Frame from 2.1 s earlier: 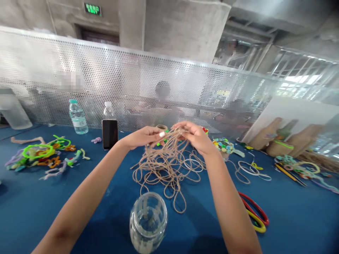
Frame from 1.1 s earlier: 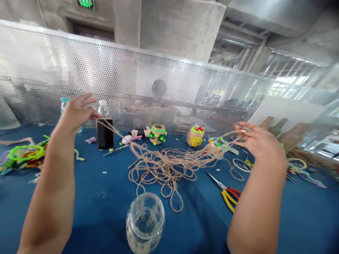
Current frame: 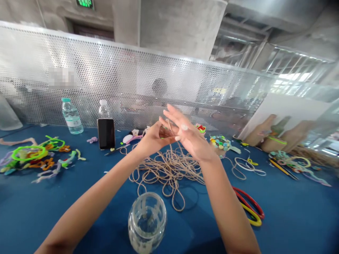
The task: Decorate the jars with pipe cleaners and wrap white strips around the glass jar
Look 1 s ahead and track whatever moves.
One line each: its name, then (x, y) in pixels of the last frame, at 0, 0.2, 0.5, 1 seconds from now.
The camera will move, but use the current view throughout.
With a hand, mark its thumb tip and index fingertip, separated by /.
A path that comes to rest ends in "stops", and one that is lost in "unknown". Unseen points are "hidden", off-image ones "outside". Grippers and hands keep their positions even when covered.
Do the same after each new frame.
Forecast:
left hand: (182, 141)/(173, 127) (177, 138)/(174, 128) (171, 147)/(173, 148) (118, 122)/(119, 125)
right hand: (176, 127)/(164, 108) (176, 127)/(162, 111) (168, 153)/(158, 124) (200, 133)/(199, 134)

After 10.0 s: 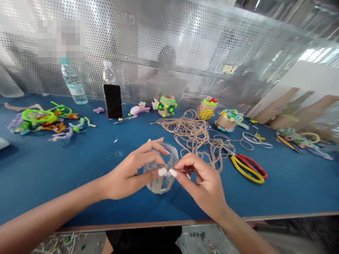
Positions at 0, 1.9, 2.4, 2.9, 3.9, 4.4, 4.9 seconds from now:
tangled jute twine: (195, 138) hidden hidden hidden (206, 145) stops
right hand: (174, 170)/(176, 172) (208, 128)/(207, 127) (212, 116)/(210, 120) (204, 126)/(205, 123) (202, 122)/(202, 121) (208, 148)/(208, 147) (228, 131)/(220, 127)

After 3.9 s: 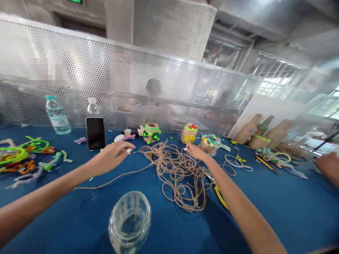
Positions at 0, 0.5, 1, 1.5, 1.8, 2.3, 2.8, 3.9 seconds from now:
thin white tape ring: hidden hidden (188, 126) (158, 163) (128, 166) (127, 171) (133, 178) (128, 181)
left hand: (130, 150)/(134, 150) (198, 151)/(199, 147) (185, 118)/(186, 117) (147, 153)/(157, 151) (115, 148)/(122, 142) (113, 161)/(124, 153) (124, 168)/(130, 161) (125, 171)/(132, 168)
right hand: (184, 151)/(184, 150) (187, 183)/(188, 181) (201, 168)/(195, 162) (165, 166)/(154, 175) (140, 169)/(136, 184) (132, 171)/(132, 188) (136, 176)/(137, 187) (132, 178)/(132, 188)

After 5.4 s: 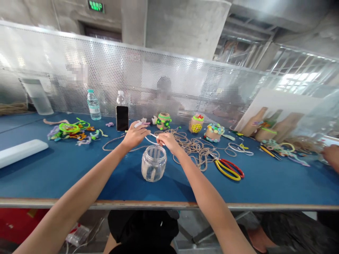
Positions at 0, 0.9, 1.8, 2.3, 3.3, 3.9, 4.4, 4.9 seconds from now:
thin white tape ring: (152, 139) (152, 140) (151, 140) (153, 140) (169, 133) (169, 134) (156, 139) (153, 143)
left hand: (147, 133)/(152, 133) (147, 135)/(152, 134) (145, 134)/(150, 134) (148, 135)/(152, 134) (164, 120)/(164, 117) (161, 123)/(169, 112) (153, 133)/(152, 135) (151, 140)/(153, 139)
right hand: (157, 137)/(158, 144) (157, 138)/(158, 145) (156, 140)/(156, 145) (156, 139)/(157, 145) (169, 134)/(168, 138) (167, 135)/(166, 138) (159, 136)/(159, 141) (150, 139)/(153, 145)

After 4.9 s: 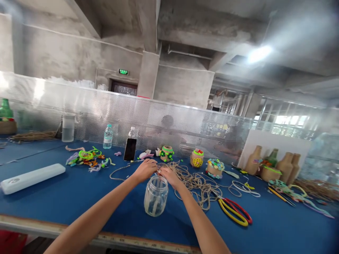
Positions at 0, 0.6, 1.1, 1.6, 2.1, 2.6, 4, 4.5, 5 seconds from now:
thin white tape ring: (157, 173) (156, 173) (155, 174) (152, 172) (160, 171) (158, 171) (158, 170) (162, 170) (163, 166)
left hand: (155, 171)/(157, 169) (156, 171)/(158, 171) (151, 168)/(155, 166) (147, 164)/(149, 165) (152, 164)/(154, 163) (155, 165)/(159, 164) (155, 166)/(160, 165) (157, 166)/(163, 161) (162, 166)/(163, 162)
right hand: (155, 169)/(157, 175) (154, 169)/(154, 171) (154, 170)/(154, 172) (155, 170)/(155, 176) (161, 170)/(160, 175) (161, 170)/(159, 176) (163, 169)/(161, 174) (165, 167)/(160, 172) (161, 166)/(159, 170)

